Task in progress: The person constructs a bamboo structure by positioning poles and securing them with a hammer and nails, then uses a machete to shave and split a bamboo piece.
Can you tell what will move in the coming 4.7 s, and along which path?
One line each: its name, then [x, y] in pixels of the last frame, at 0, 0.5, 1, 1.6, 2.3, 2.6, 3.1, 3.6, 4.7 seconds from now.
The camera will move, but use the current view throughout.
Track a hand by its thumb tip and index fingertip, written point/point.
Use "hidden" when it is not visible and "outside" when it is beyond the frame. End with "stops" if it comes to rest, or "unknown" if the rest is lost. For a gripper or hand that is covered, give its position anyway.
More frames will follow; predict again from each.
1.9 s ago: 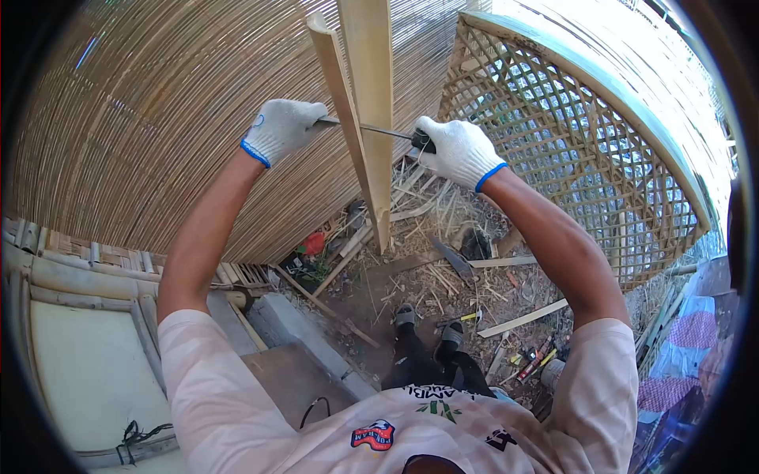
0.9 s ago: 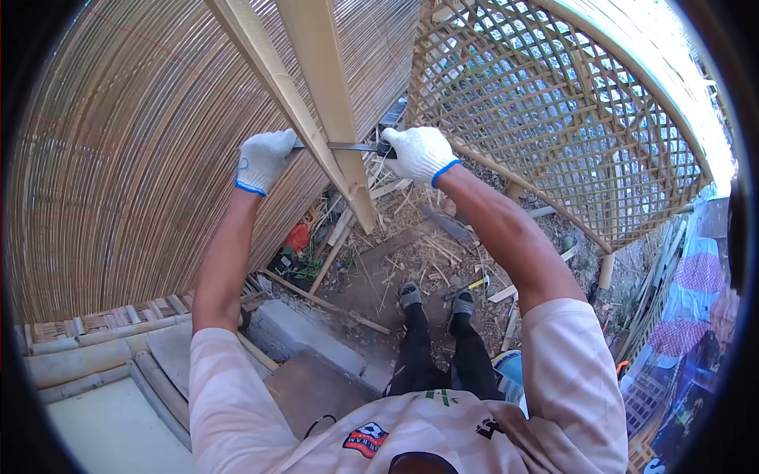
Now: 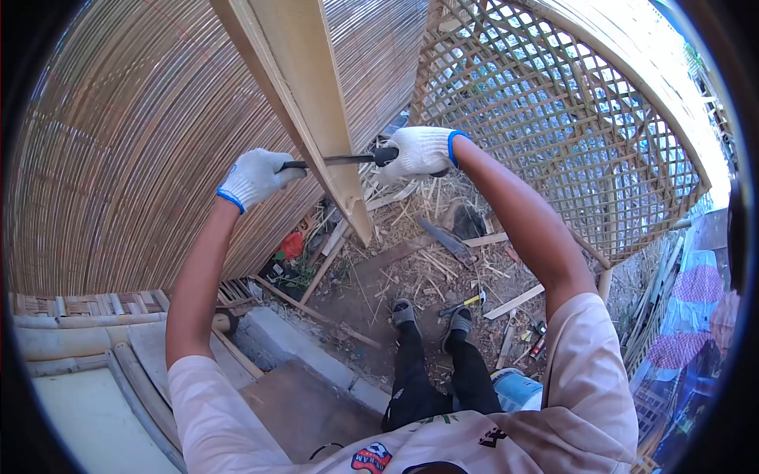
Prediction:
machete with black handle: [339, 160] [358, 225] [349, 180] [341, 182] [335, 178] [353, 177] [332, 188] [391, 279] [395, 222]
long split bamboo slat: [294, 124] [209, 212] [247, 103] [264, 81] [286, 99] [314, 121] [272, 135] [223, 150] [255, 153]
second split bamboo slat: [323, 107] [236, 120] [281, 73] [305, 66] [325, 89] [343, 110] [303, 121] [244, 128] [275, 136]
left hand: [304, 173]/[290, 174] [306, 205]/[306, 194] [239, 135]/[237, 116] [269, 65]/[272, 60] [287, 49]/[293, 57] [316, 35]/[319, 49] [257, 80]/[269, 76] [188, 105]/[201, 99] [210, 93]/[217, 91]
right hand: [386, 181]/[407, 178] [389, 239]/[395, 230] [356, 213]/[372, 226] [339, 215]/[346, 227] [345, 216]/[351, 225] [367, 203]/[372, 203] [340, 221]/[356, 238] [433, 336]/[436, 335] [375, 278]/[383, 277]

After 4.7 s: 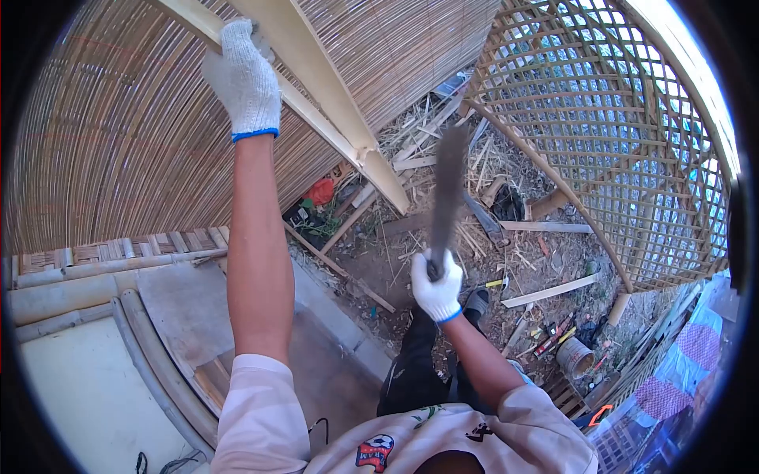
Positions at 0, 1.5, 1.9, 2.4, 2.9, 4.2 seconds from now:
machete with black handle: [446, 201] [424, 203] [435, 208] [418, 197] [427, 192] [418, 225]
long split bamboo slat: [294, 101] [314, 109] [306, 111] [307, 115] [303, 111] [294, 126]
second split bamboo slat: [323, 83] [343, 84] [326, 92] [331, 84] [327, 80] [310, 101]
left hand: [240, 24]/[251, 22] [287, 13]/[297, 9] [281, 0]/[289, 3] outside/[287, 0] outside [248, 19]/[257, 30]
right hand: [412, 259]/[421, 259] [454, 251]/[462, 253] [459, 271]/[467, 273] [444, 247]/[455, 248] [453, 241]/[461, 242] [450, 265]/[460, 265]

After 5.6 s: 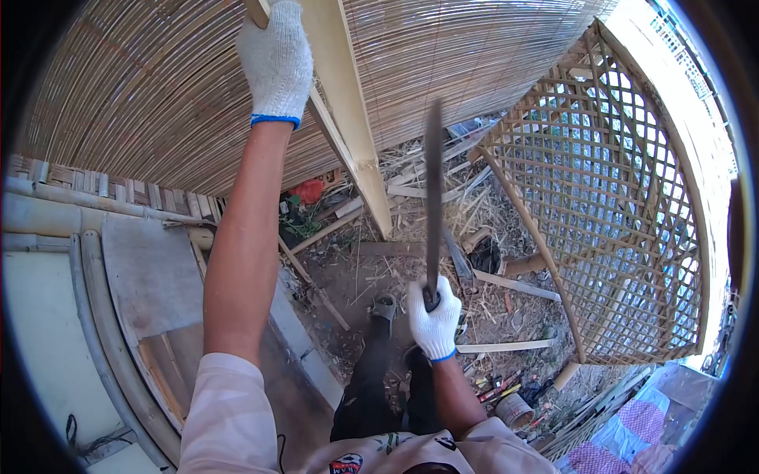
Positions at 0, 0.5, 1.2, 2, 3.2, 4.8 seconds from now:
machete with black handle: [434, 204] [394, 238] [423, 220] [402, 190] [386, 238] [415, 223]
long split bamboo slat: [320, 109] [324, 110] [337, 126] [346, 97] [352, 128] [370, 165]
second split bamboo slat: [346, 101] [353, 91] [373, 110] [385, 74] [388, 97] [416, 160]
left hand: [288, 2]/[294, 3] [301, 12]/[303, 16] [341, 14]/[346, 16] [351, 7]/[364, 7] [366, 12]/[376, 13] [393, 56]/[410, 34]
right hand: [409, 284]/[412, 289] [404, 289]/[410, 295] [442, 265]/[445, 269] [403, 262]/[417, 266] [376, 273]/[376, 281] [424, 280]/[435, 277]

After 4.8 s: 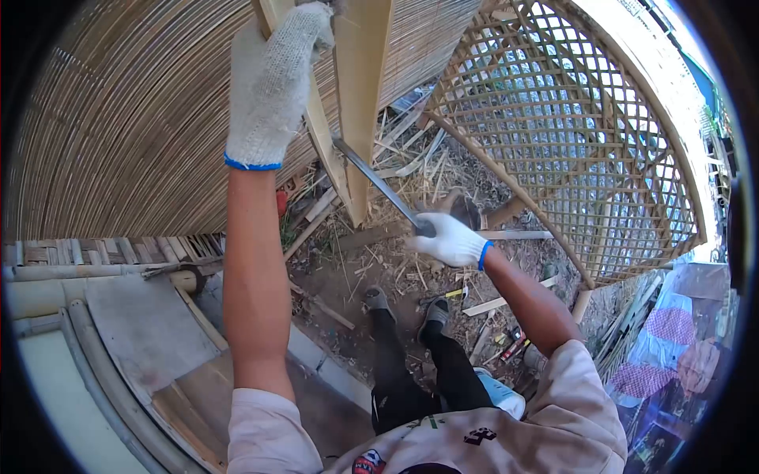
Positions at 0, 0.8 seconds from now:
long split bamboo slat: [315, 118] [390, 133]
second split bamboo slat: [358, 101] [419, 136]
left hand: [311, 10]/outside outside
right hand: [409, 240]/[419, 235] [418, 213]/[422, 209]

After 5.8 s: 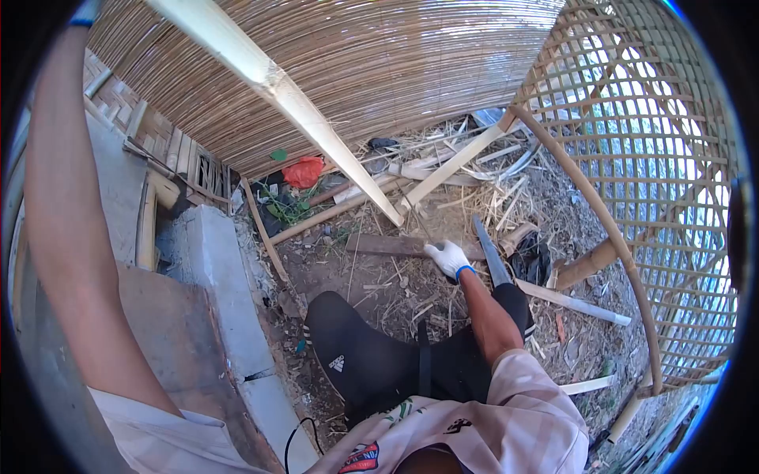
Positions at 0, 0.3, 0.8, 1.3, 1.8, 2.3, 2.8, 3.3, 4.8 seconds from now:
machete with black handle: [422, 226] [430, 241] [454, 181] [616, 231] hidden [508, 57] [469, 140] [412, 146] [421, 180]
long split bamboo slat: [275, 85] [255, 91] [243, 60] [390, 120] [516, 105] [395, 125] [357, 130] [381, 140] [403, 149]
right hand: [425, 246]/[437, 247] [422, 268]/[427, 275] [408, 249]/[419, 247] [572, 191]/[573, 178] [675, 40]/[674, 51] outside/[513, 4] [468, 215]/[473, 211] [428, 252]/[410, 252] [458, 280]/[446, 286]

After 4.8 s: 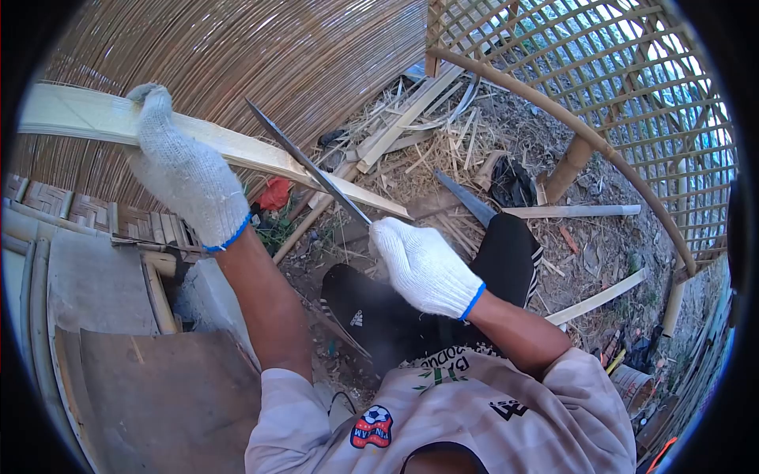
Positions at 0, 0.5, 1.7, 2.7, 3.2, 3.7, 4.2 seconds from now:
machete with black handle: [311, 166] [318, 160] [327, 152] [350, 173] [253, 132] [354, 182] [294, 148]
long split bamboo slat: [261, 156] [254, 140] [280, 130] [284, 137] [274, 154] [279, 152] [284, 142]
left hand: [160, 94]/[161, 88] [149, 73]/[147, 73] [114, 27]/[116, 19] [95, 33]/[104, 21] [89, 72]/[91, 60] [81, 64]/[82, 69] [109, 20]/[101, 18]
right hand: [379, 235]/[380, 245] [381, 222]/[382, 243] [381, 217]/[386, 226] [383, 216]/[391, 219] [345, 232]/[338, 219] [387, 220]/[391, 236] [355, 213]/[358, 213]

